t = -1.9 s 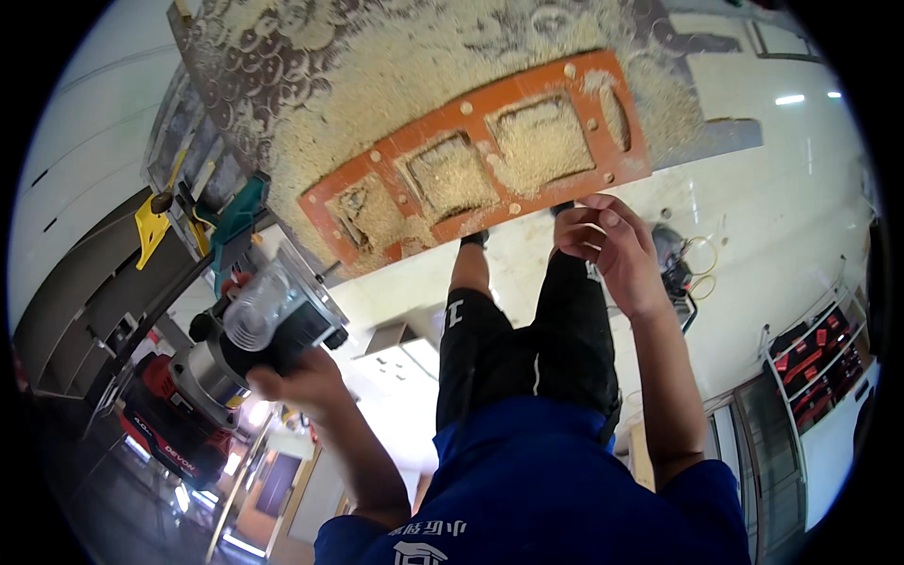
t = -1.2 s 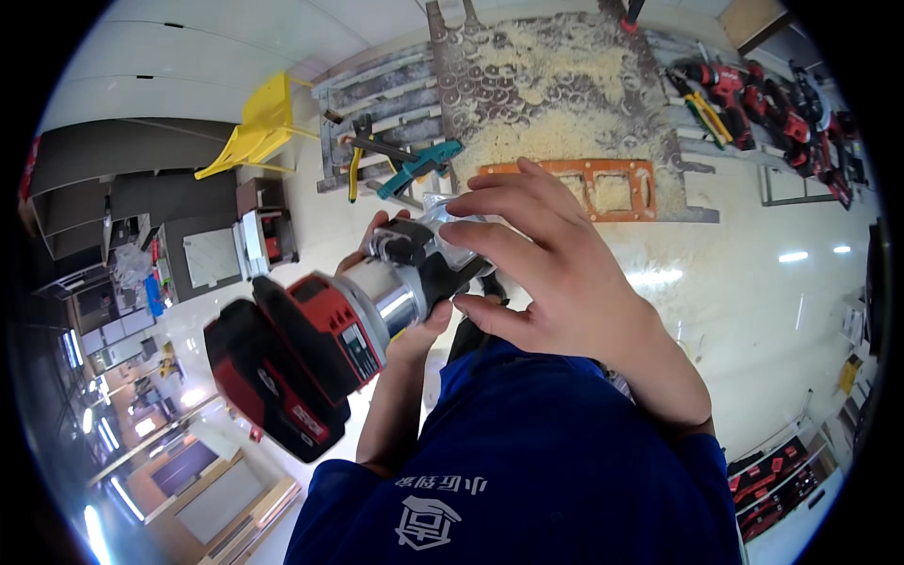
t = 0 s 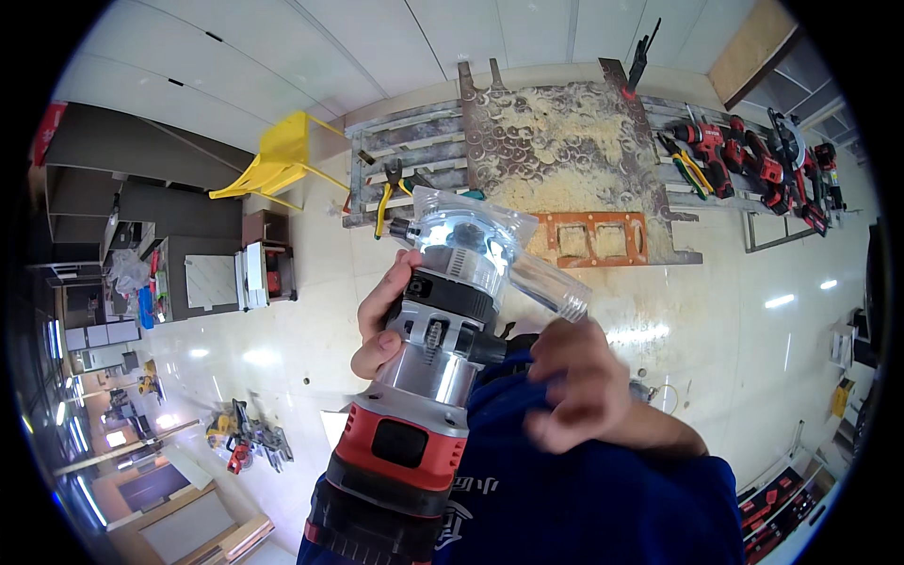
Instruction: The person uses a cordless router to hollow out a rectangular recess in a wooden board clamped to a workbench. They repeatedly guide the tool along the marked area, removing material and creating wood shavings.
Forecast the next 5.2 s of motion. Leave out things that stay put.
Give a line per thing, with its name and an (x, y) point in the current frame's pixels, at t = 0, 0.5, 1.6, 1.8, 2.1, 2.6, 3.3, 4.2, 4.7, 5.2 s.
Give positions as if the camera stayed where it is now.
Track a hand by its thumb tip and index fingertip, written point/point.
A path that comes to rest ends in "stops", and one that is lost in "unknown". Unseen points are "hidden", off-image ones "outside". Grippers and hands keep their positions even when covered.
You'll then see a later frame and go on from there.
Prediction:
red and black cordless router: (428, 374) (478, 369) (513, 384) (511, 395) (515, 410) (516, 414) (519, 412) (513, 396) (520, 394) (527, 397)
left hand: (381, 321)/(386, 249) (406, 304)/(380, 246) (500, 403)/(525, 324) (505, 414)/(520, 335) (502, 436)/(508, 353) (497, 449)/(502, 364) (483, 444)/(556, 367) (496, 405)/(546, 339) (488, 412)/(530, 337) (494, 412)/(539, 343)
right hand: (514, 422)/(528, 368) (479, 389)/(485, 271) (522, 393)/(571, 345) (532, 407)/(575, 354) (533, 435)/(572, 378) (538, 459)/(599, 418) (569, 382)/(563, 394) (479, 443)/(569, 353) (537, 440)/(582, 382) (574, 404)/(564, 322)

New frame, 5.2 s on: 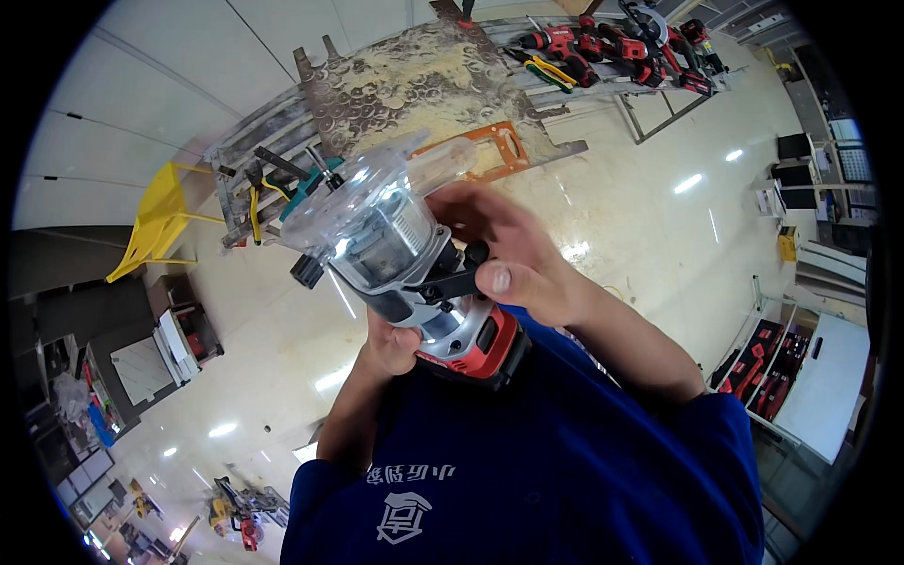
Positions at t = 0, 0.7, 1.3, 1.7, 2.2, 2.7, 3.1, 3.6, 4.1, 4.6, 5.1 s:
red and black cordless router: (438, 308) (443, 294) (436, 270) (389, 275) (370, 286) (354, 262) (364, 244) (360, 237) (357, 218) (365, 210) (369, 217)
left hand: (410, 341)/(437, 257) (382, 317)/(455, 249) (395, 272)/(441, 233) (339, 267)/(417, 241) (322, 278)/(395, 304) (310, 240)/(371, 286) (330, 223)/(379, 270) (321, 213)/(370, 267) (321, 196)/(368, 245) (389, 219)/(345, 181) (407, 232)/(360, 185)
right hand: (485, 279)/(441, 206) (476, 211)/(435, 197) (468, 315)/(434, 240) (470, 283)/(450, 247) (401, 233)/(357, 258) (385, 224)/(342, 240) (394, 225)/(355, 234) (393, 220)/(349, 225) (398, 212)/(354, 211) (400, 212)/(352, 211) (404, 214)/(359, 217)

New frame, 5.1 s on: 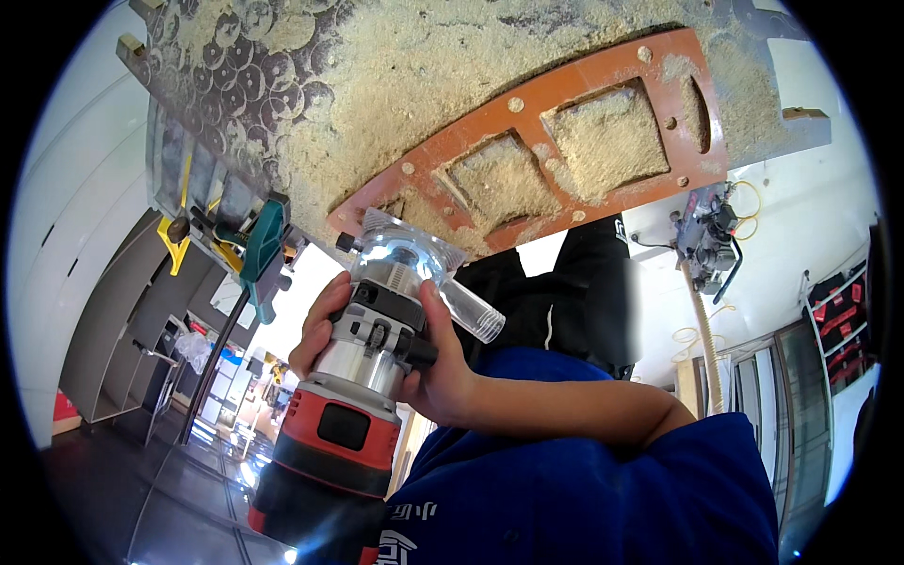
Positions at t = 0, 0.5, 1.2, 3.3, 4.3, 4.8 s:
red and black cordless router: (360, 379) (364, 383) (359, 384) (339, 393) (353, 408) (350, 410)
left hand: (429, 403)/(318, 315) (434, 405)/(323, 328) (430, 401)/(318, 325) (397, 380)/(256, 283) (375, 399)/(282, 328) (368, 378)/(269, 295)
right hand: (428, 275)/(356, 299) (429, 279)/(359, 301) (429, 283)/(368, 302) (546, 245)/(547, 238) (505, 225)/(503, 223) (505, 228)/(501, 228)

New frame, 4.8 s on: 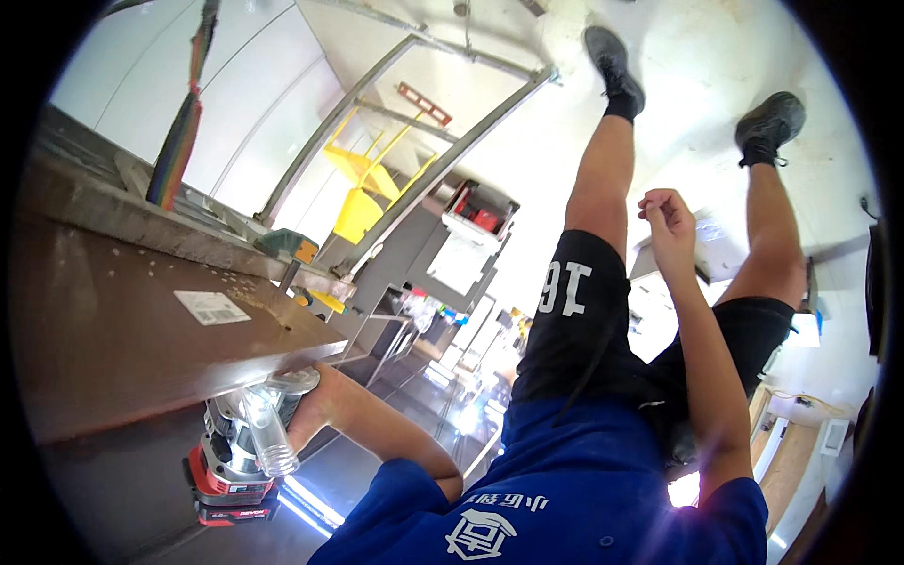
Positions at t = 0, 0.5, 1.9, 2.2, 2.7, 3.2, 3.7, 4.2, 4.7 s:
red and black cordless router: (243, 445) (272, 403) (281, 415) (282, 414) (268, 421) (282, 419) (276, 420) (280, 418) (258, 429)
left hand: (255, 432)/(221, 362) (301, 433)/(248, 357) (313, 450)/(252, 362) (323, 456)/(251, 369) (284, 433)/(251, 369) (318, 453)/(260, 366) (313, 456)/(252, 374) (317, 452)/(252, 376) (284, 462)/(239, 365)
right hand: (653, 202)/(647, 202) (757, 301)/(776, 287) (730, 291)/(776, 276) (726, 293)/(773, 277) unknown

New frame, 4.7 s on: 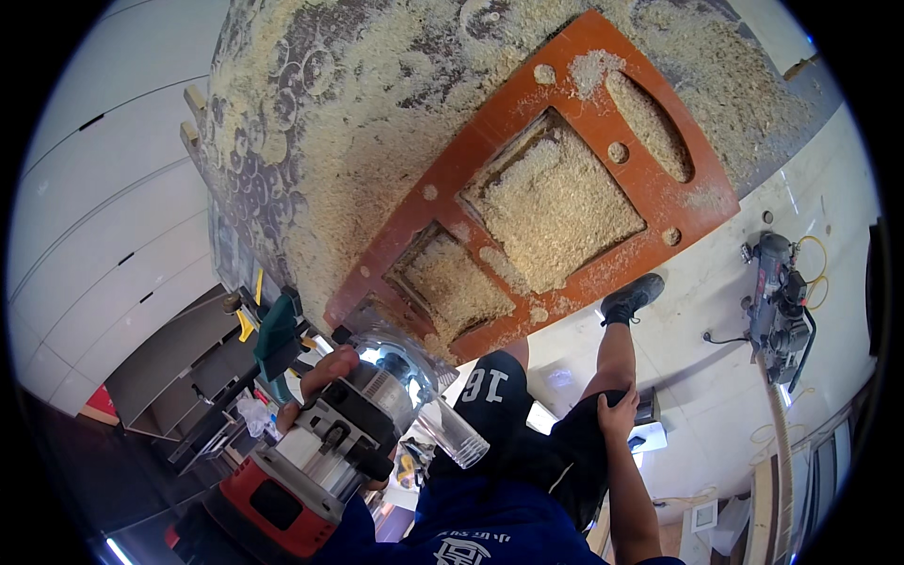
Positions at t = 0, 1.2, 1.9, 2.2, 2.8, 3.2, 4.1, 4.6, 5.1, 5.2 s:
red and black cordless router: (325, 455) (331, 446) (326, 442) (325, 444) (324, 449) (334, 445) (315, 430) (327, 425) (330, 409) (363, 402)
left hand: (370, 492)/(309, 372) (376, 479)/(309, 362) (366, 465)/(299, 347) (366, 464)/(298, 345) (372, 471)/(292, 351) (376, 475)/(287, 354) (360, 489)/(266, 340) (376, 459)/(281, 340) (375, 413)/(292, 330) (393, 395)/(314, 313)

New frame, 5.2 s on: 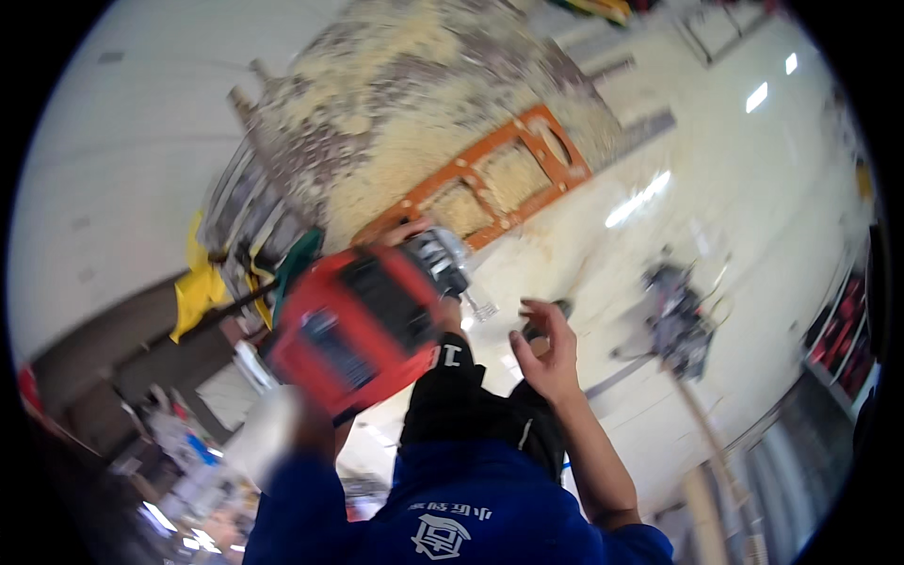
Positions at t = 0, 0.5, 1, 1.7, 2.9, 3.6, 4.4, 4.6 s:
red and black cordless router: (381, 304) (460, 280) (467, 276) (473, 284) (460, 267) (439, 256) (429, 247) (428, 234)
left hand: (407, 295)/(358, 233) (494, 318)/(418, 268) (501, 333)/(423, 283) (475, 297)/(429, 251) (459, 285)/(422, 234) (448, 275)/(413, 227) (443, 267)/(409, 219) (436, 258)/(403, 210)
right hand: (511, 344)/(533, 301) (447, 319)/(431, 229) (464, 311)/(425, 230) (471, 333)/(440, 230) (459, 307)/(418, 217) (438, 303)/(395, 218) (432, 305)/(386, 197) (443, 290)/(386, 185)

